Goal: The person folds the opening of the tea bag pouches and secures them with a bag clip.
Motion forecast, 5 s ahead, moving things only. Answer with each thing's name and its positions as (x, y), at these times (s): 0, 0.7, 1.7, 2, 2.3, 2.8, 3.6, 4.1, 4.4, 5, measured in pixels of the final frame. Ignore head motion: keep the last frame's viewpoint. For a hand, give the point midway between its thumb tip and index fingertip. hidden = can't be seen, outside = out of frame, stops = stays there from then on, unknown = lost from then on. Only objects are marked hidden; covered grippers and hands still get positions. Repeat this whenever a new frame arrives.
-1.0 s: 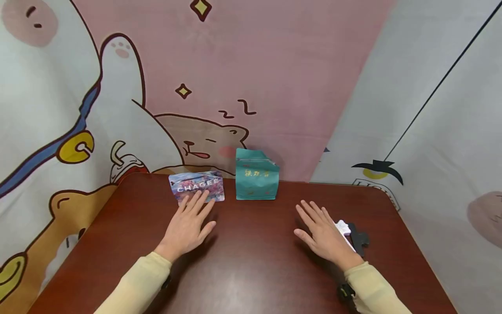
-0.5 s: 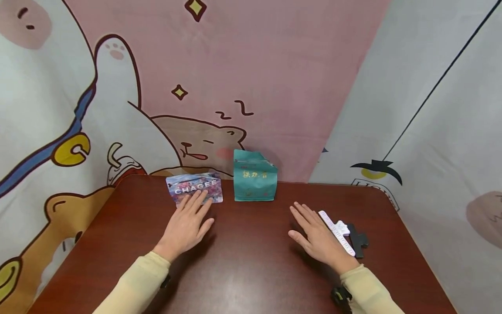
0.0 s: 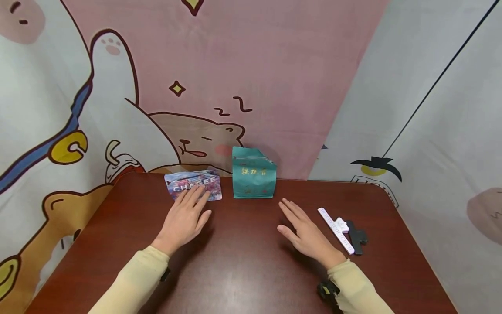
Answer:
left hand: (215, 203) (212, 197) (206, 187) (206, 184) (205, 181) (205, 179) stops
right hand: (284, 216) (273, 213) (259, 208) (255, 206) (251, 204) (244, 200) (233, 193) (228, 184) (225, 181) (222, 178)

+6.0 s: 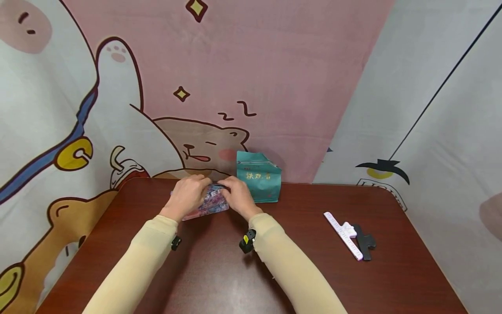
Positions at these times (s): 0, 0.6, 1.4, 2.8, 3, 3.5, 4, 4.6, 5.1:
left hand: (213, 187) (218, 187) (218, 188) (220, 193) (219, 193) (220, 194) (215, 196) stops
right hand: (224, 186) (223, 187) (223, 187) (223, 193) stops

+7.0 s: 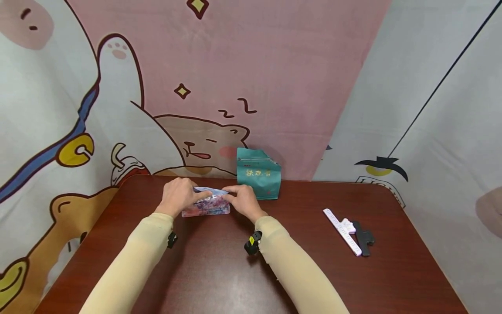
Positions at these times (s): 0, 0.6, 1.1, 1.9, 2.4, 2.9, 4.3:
right hand: (227, 194) (226, 194) (227, 193) (238, 194) (251, 196) (263, 199) (295, 207)

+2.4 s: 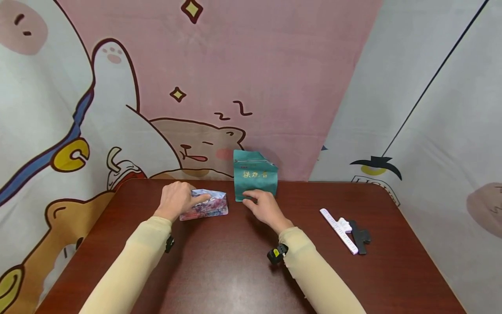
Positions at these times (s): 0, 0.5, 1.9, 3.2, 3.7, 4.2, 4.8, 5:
right hand: (248, 197) (260, 200) (291, 207) (316, 209) (328, 209) (336, 212) (344, 219) (345, 221)

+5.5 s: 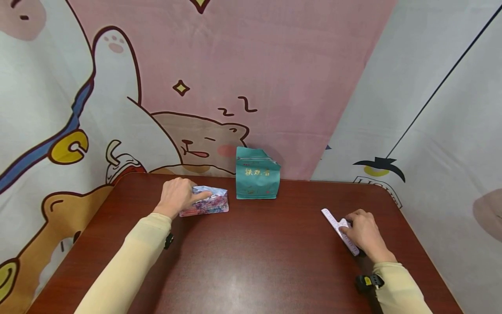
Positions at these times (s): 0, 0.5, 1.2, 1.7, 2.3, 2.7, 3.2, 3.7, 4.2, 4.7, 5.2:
pale pink bag clip: (341, 230) (340, 230) (340, 230) (339, 230) (333, 227) (330, 224) (323, 220) (315, 217) (309, 215) (302, 213) (293, 210)
right hand: (350, 226) (349, 226) (347, 226) (345, 222) (339, 222) (336, 221) (330, 217) (324, 215) (317, 213) (310, 210) (302, 207)

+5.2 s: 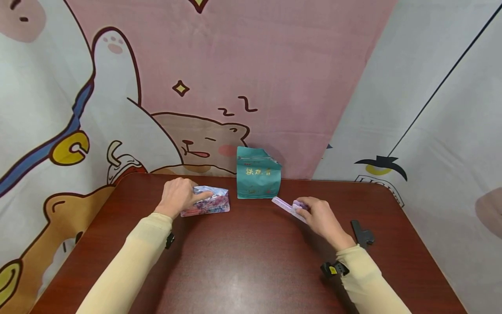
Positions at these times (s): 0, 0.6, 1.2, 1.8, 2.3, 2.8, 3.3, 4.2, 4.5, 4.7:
pale pink bag clip: (294, 209) (286, 207) (277, 205) (269, 205) (265, 203) (260, 202) (255, 199) (244, 194) stops
right hand: (303, 206) (294, 203) (283, 202) (276, 201) (272, 199) (268, 198) (262, 195) (250, 189) stops

